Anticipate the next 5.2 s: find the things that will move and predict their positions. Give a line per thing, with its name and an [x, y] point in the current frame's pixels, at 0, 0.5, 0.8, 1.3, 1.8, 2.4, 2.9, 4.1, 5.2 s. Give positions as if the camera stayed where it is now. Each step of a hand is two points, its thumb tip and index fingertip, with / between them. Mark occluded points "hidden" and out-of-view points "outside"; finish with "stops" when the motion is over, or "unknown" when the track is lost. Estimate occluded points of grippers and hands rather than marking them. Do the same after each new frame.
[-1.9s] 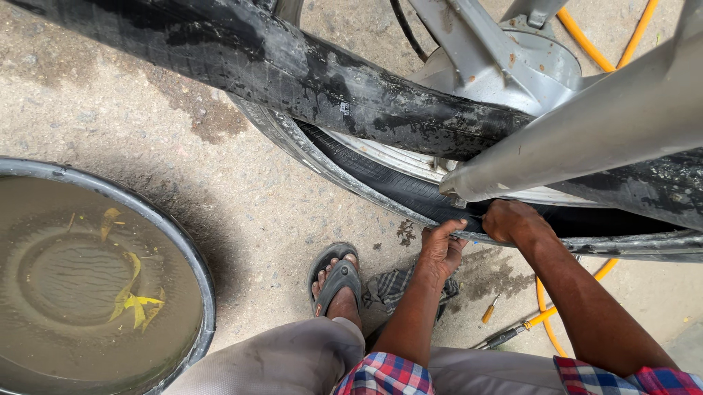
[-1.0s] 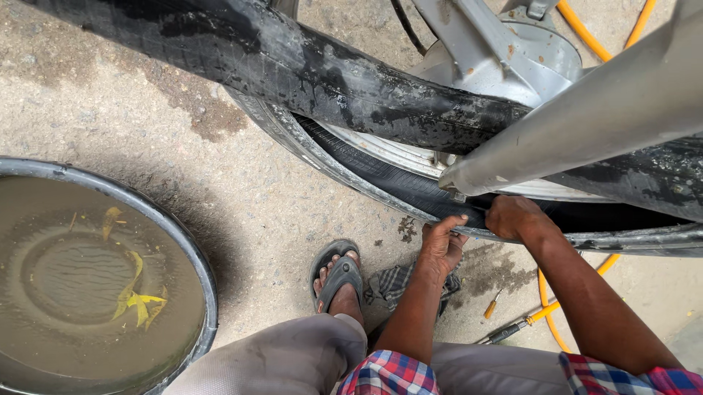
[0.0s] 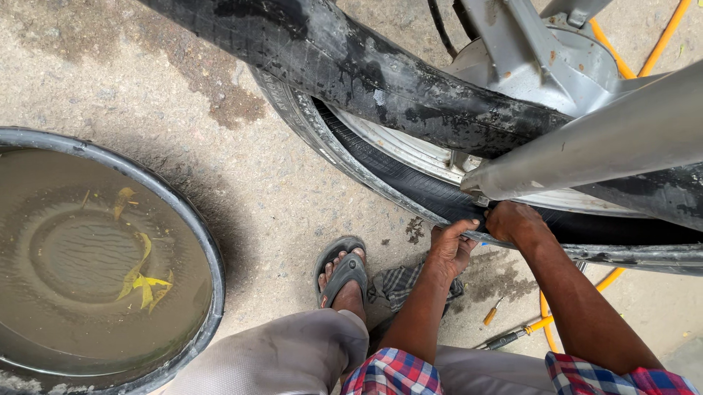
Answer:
motorcycle front wheel with tyre: [536, 81] [543, 79] [545, 78] [550, 78] [552, 79] [544, 78] stops
thin metal hand tool: hidden [518, 210] [508, 237] hidden hidden hidden hidden hidden hidden
right hand: [485, 216]/[497, 226] [510, 217]/[518, 210] [505, 237]/[506, 231] [517, 227]/[518, 230] [511, 229]/[514, 232] [510, 230]/[510, 232] [514, 233]/[507, 231] [518, 230]/[515, 229] [525, 228]/[510, 220]

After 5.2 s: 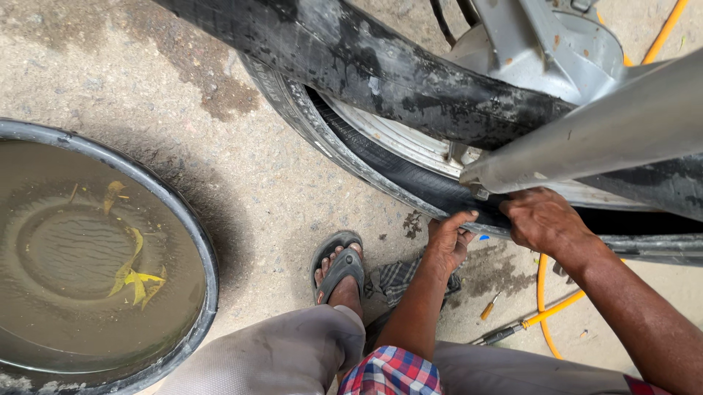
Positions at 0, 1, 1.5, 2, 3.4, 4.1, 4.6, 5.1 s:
motorcycle front wheel with tyre: [538, 66] [537, 61] [548, 65] [554, 61] [564, 61] [565, 63] [555, 63] [557, 62]
left hand: [474, 215]/[462, 201] [471, 215]/[461, 202] [472, 215]/[463, 205] [468, 215]/[462, 210] [474, 218]/[475, 216] [472, 217]/[466, 212] [469, 215]/[464, 209] [469, 214]/[462, 208]
right hand: [520, 218]/[505, 210] [483, 213]/[499, 212] [480, 204]/[502, 206] [472, 207]/[486, 206] [483, 214]/[493, 214] [478, 213]/[489, 211] [473, 212]/[485, 202] [474, 210]/[487, 203]

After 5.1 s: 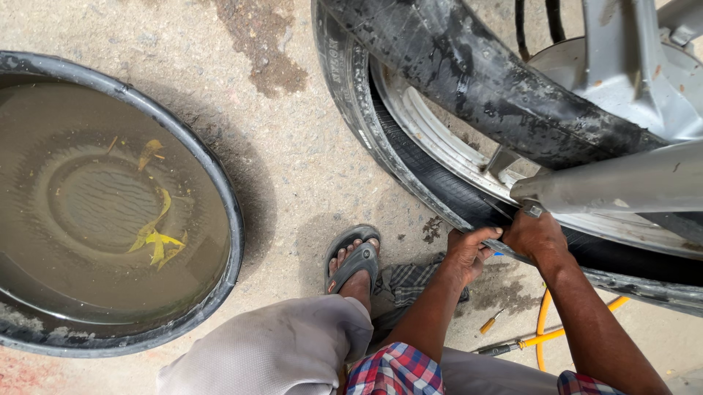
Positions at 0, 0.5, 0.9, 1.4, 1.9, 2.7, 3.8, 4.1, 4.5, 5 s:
black rubber inner tube: [477, 77] [477, 77] [477, 77] [477, 77] [477, 77] outside outside stops
motorcycle front wheel with tyre: [613, 94] [614, 93] [602, 99] [559, 94] [550, 97] [700, 63] outside outside outside outside
thin metal hand tool: [500, 211] [500, 211] [497, 215] [485, 217] [493, 210] hidden hidden hidden hidden hidden
left hand: [499, 232]/[491, 224] [500, 233]/[492, 227] [497, 235]/[490, 224] [485, 230]/[477, 220] [488, 220]/[479, 216] [533, 101]/[461, 44] outside outside outside outside
right hand: [502, 229]/[516, 223] [506, 233]/[519, 228] [507, 227]/[521, 230] [505, 234]/[493, 218] [506, 227]/[501, 220] outside/[521, 394] [633, 293]/[698, 322] outside [693, 298]/outside outside

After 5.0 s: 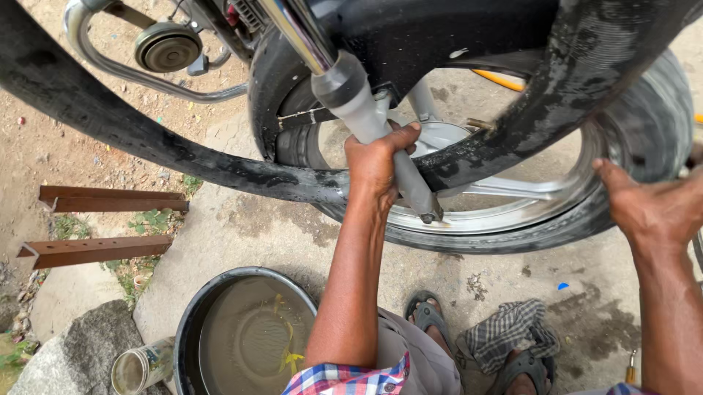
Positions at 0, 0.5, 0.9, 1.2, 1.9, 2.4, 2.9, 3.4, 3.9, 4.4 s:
black rubber inner tube: [335, 185] [335, 185] [335, 185] [335, 185] [335, 185] [349, 223] [212, 262] [375, 147] [302, 181] [366, 161]
motorcycle front wheel with tyre: [445, 145] [442, 146] [440, 144] [443, 140] [441, 150] [299, 281] stops
left hand: [415, 129]/[399, 126] [419, 133]/[403, 129] [418, 130]/[404, 123] [420, 127]/[404, 125] [411, 138]/[398, 141] [126, 157]/[122, 163] unknown
right hand: [613, 174]/[682, 153] [539, 209]/[612, 200] [547, 210]/[635, 213] [501, 225]/[555, 241] [496, 242]/[517, 241] [526, 165]/[589, 106] outside [472, 310]/[465, 261] [446, 204]/[453, 155] [650, 152]/[672, 112]

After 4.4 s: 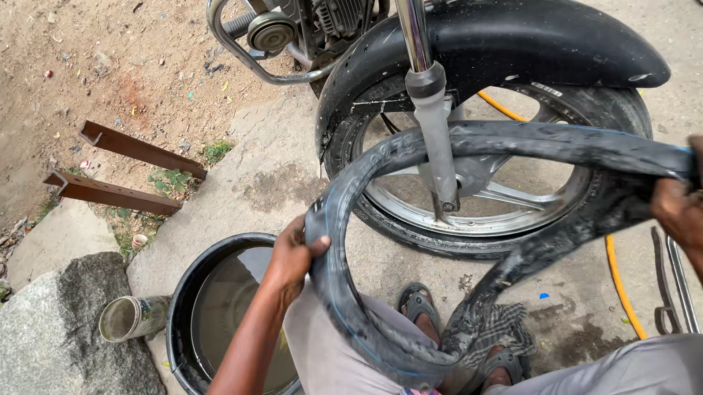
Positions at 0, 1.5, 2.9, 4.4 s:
black rubber inner tube: [439, 140] [474, 179] [473, 188] [471, 184]
left hand: [329, 240]/[325, 213] [425, 232]/[427, 227] [444, 246]/[447, 244] [448, 263]/[453, 251]
right hand: [645, 176]/[663, 150] [492, 232]/[492, 225] [486, 249]/[481, 239] [483, 255]/[488, 251]

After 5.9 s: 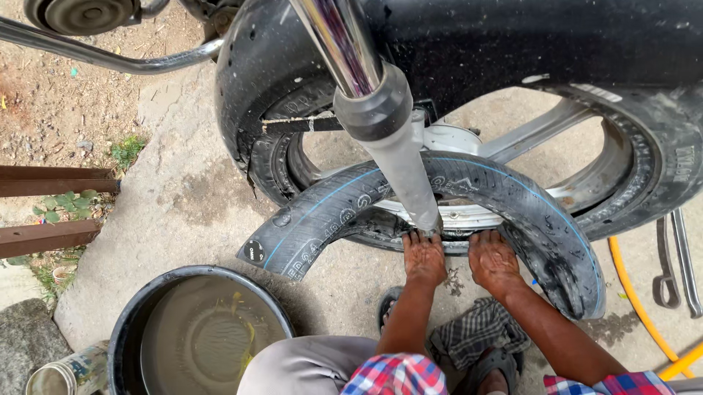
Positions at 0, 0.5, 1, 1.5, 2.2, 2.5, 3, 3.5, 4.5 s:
black rubber inner tube: [456, 176] [451, 185] [455, 195] [452, 200] [463, 207] [465, 215] [470, 209] [428, 204] [432, 196]
motorcycle front wheel with tyre: [450, 143] [444, 154] [451, 163] [448, 165] [447, 176] [450, 187] [455, 178] [449, 167] [472, 145]
left hand: [438, 259]/[432, 233] [442, 245]/[444, 261] [445, 250]/[444, 254] [466, 255]/[465, 252] [465, 246]/[461, 242] [466, 248]/[456, 242] [466, 245]/[458, 241] [465, 241]/[461, 235] [464, 245]/[465, 240]
right hand: [476, 254]/[481, 250] [479, 256]/[479, 249] [482, 264]/[478, 257] [486, 247]/[489, 240] [501, 226]/[483, 227] [496, 218]/[485, 219] [453, 235]/[456, 225] [468, 240]/[471, 230] [496, 208]/[489, 206]

